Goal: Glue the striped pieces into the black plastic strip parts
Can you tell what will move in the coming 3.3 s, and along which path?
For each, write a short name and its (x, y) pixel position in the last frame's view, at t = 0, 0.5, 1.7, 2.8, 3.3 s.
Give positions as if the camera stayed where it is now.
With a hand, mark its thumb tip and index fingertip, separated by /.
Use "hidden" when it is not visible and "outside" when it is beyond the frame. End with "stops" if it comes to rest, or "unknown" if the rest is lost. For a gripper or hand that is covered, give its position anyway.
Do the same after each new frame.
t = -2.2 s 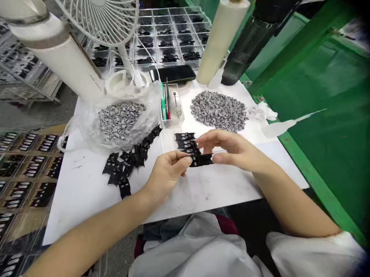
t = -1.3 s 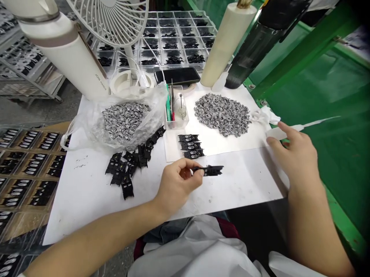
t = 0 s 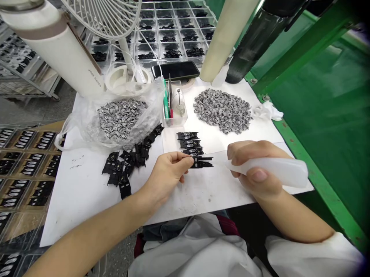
black plastic strip part: (200, 162) (204, 162) (214, 174) (203, 162) (204, 164)
small translucent needle-tip glue bottle: hidden (312, 137) (286, 128) stops
left hand: (195, 158)/(192, 163) (198, 161)/(195, 161) (207, 175)/(206, 172) (203, 163)/(197, 154) (202, 161)/(201, 154)

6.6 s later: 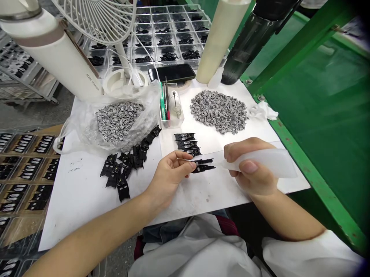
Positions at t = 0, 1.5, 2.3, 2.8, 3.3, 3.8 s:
small translucent needle-tip glue bottle: (266, 163) hidden (285, 130) stops
thin metal pick tool: (175, 100) (175, 100) (178, 96) (233, 140) (226, 140) (202, 90)

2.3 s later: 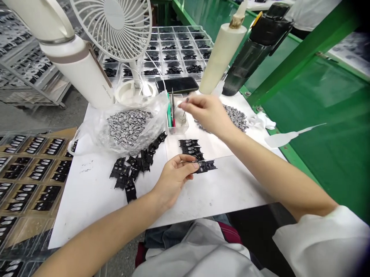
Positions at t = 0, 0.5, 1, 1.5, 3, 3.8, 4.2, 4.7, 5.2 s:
black plastic strip part: (204, 166) (205, 166) (205, 167) (206, 167) (207, 163) (203, 165) (197, 169) stops
thin metal pick tool: (186, 107) (235, 147) (228, 146) (207, 102) (181, 111) stops
left hand: (200, 164)/(194, 159) (200, 163)/(194, 159) (201, 164)/(195, 160) (201, 165)/(195, 161) (204, 167)/(198, 161) (193, 163)/(198, 153) (166, 148)/(159, 147) (162, 143)/(157, 136) (160, 142)/(158, 142)
right hand: (185, 102)/(190, 112) (244, 137)/(234, 144) (235, 136)/(226, 144) (214, 90)/(204, 99) (214, 161)/(215, 156) (212, 168)/(207, 161) (211, 158)/(212, 154) (209, 129)/(212, 129) (221, 122)/(221, 123)

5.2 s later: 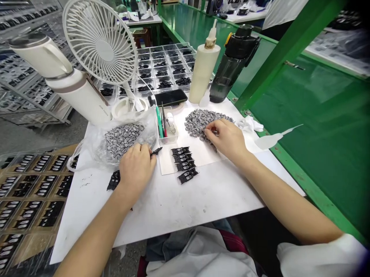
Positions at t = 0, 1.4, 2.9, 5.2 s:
black plastic strip part: (155, 152) (186, 164) (193, 170) (186, 183)
small striped oval piece: hidden (188, 153) (191, 170) hidden
left hand: (152, 153)/(150, 153) (193, 177)/(182, 153) (194, 185)/(187, 158) (185, 184)/(189, 187)
right hand: (208, 130)/(208, 131) (195, 157)/(193, 155) (197, 166)/(202, 164) unknown

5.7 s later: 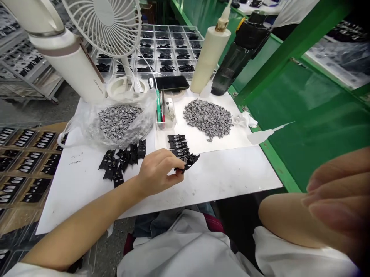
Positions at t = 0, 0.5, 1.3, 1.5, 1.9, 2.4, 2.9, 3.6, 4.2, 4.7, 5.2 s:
black plastic strip part: (181, 167) (187, 156) (187, 157) (187, 157) (188, 157) (189, 157) (188, 158) (190, 159) (187, 162) (185, 159) (183, 158)
small translucent needle-tip glue bottle: (260, 136) (260, 136) (260, 136) (260, 136) (260, 136) (260, 136) (260, 136) (260, 136) (260, 136) (260, 136) (242, 154)
left hand: (180, 167)/(185, 169) (182, 161)/(180, 152) (186, 161)/(180, 156) (185, 160)/(180, 154) (186, 161)/(180, 155) (186, 161)/(182, 156) (186, 162)/(180, 156) (187, 162)/(183, 157) (185, 163)/(178, 159) (183, 161)/(177, 158) (182, 158)/(177, 155)

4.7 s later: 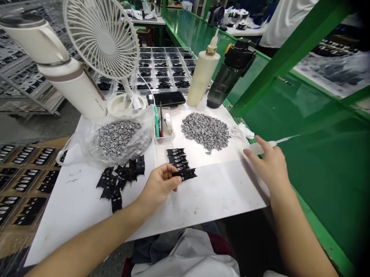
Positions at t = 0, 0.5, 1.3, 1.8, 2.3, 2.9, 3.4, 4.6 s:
small translucent needle-tip glue bottle: (258, 148) (238, 173) (223, 179) (223, 181) (244, 156) (255, 143) (249, 143) (249, 143)
thin metal pick tool: (165, 124) (165, 124) (165, 124) (165, 124) (165, 124) (165, 124) (165, 124) (199, 157)
right hand: (247, 149)/(259, 135) (221, 176)/(211, 170) (212, 179)/(202, 177) (210, 181)/(202, 180) unknown

